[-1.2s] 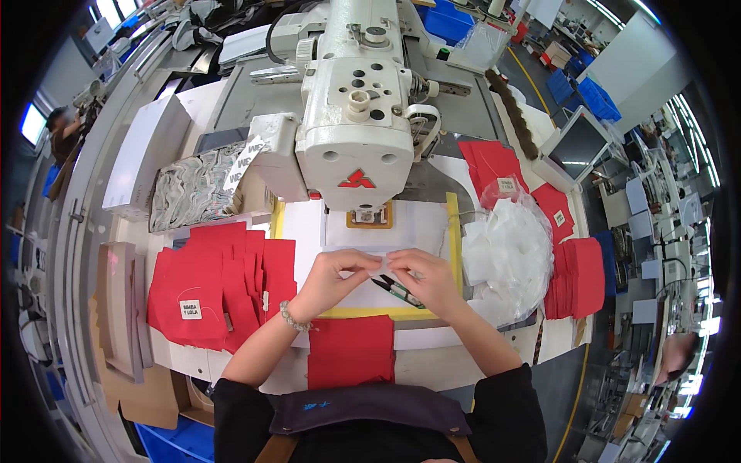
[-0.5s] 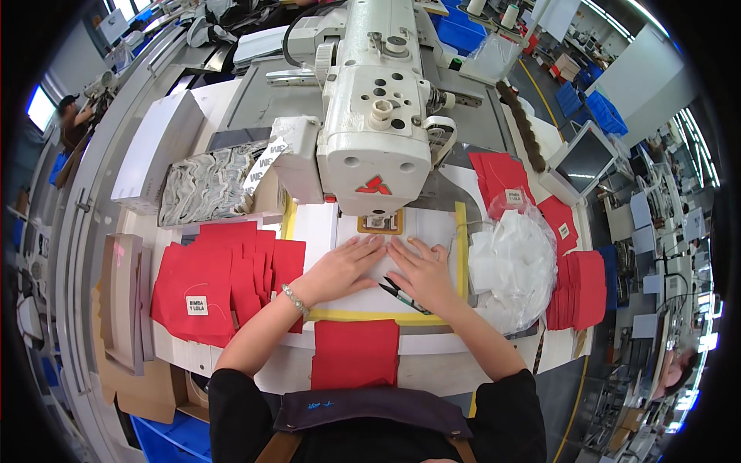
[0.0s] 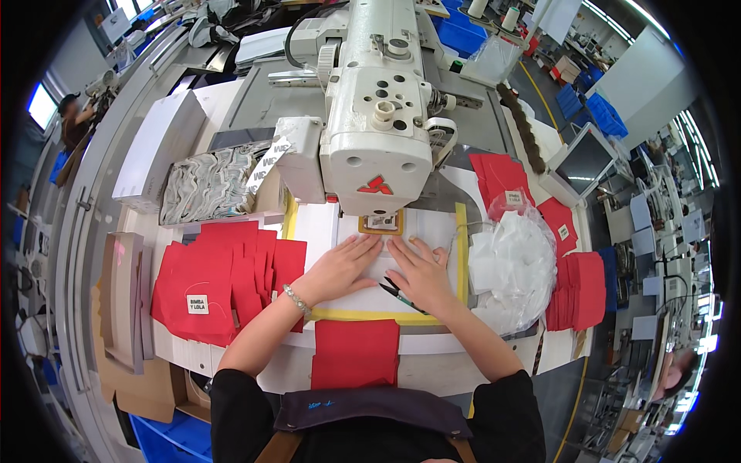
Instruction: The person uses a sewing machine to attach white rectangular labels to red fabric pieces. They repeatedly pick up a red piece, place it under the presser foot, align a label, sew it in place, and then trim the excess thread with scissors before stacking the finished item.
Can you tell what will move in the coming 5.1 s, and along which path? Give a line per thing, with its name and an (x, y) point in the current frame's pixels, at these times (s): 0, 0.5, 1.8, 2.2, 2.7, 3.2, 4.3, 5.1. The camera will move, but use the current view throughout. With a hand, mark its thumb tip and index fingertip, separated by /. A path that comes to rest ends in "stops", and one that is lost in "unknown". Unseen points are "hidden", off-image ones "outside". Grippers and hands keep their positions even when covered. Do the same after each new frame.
small translucent white backing sheet: (383, 242) (378, 228) (377, 222) (380, 220) (380, 220) (380, 220) hidden hidden
black and green thread snips: (404, 297) (404, 297) (404, 297) (413, 296) (434, 284) hidden (437, 296) (437, 296)
red fabric piece: (355, 353) (355, 353) (355, 353) (358, 355) (358, 357) (417, 284) (384, 226) (380, 228)
left hand: (377, 284)/(378, 243) (375, 277)/(373, 231) (381, 277)/(368, 225) (374, 343)/(377, 335) (366, 342)/(368, 340) (412, 321)/(418, 288) (351, 252)/(358, 240) (348, 256)/(341, 240)
right hand: (390, 274)/(392, 244) (388, 270)/(389, 241) (390, 275)/(391, 245) (420, 308)/(420, 301) (433, 321)/(432, 312) (432, 304)/(436, 271) (419, 262)/(417, 227) (415, 261)/(410, 247)

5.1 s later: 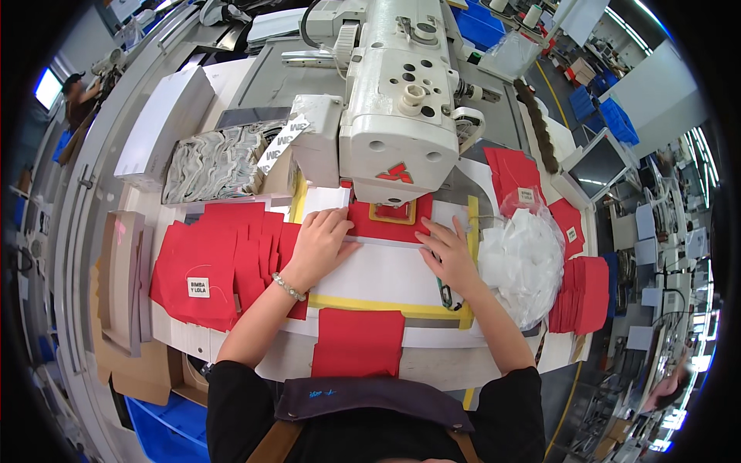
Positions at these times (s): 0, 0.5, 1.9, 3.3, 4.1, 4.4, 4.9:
bunch of white printed labels: hidden hidden hidden hidden (280, 137) (272, 133) (309, 231)
left hand: (356, 243)/(349, 227) (352, 244)/(346, 236) (350, 246)/(348, 237) (346, 251)/(345, 240) (275, 136)/(281, 125) (263, 134)/(269, 131) (291, 234)/(298, 232)
right hand: (423, 252)/(420, 237) (423, 253)/(419, 238) (430, 256)/(427, 243) (432, 256)/(429, 253) stops

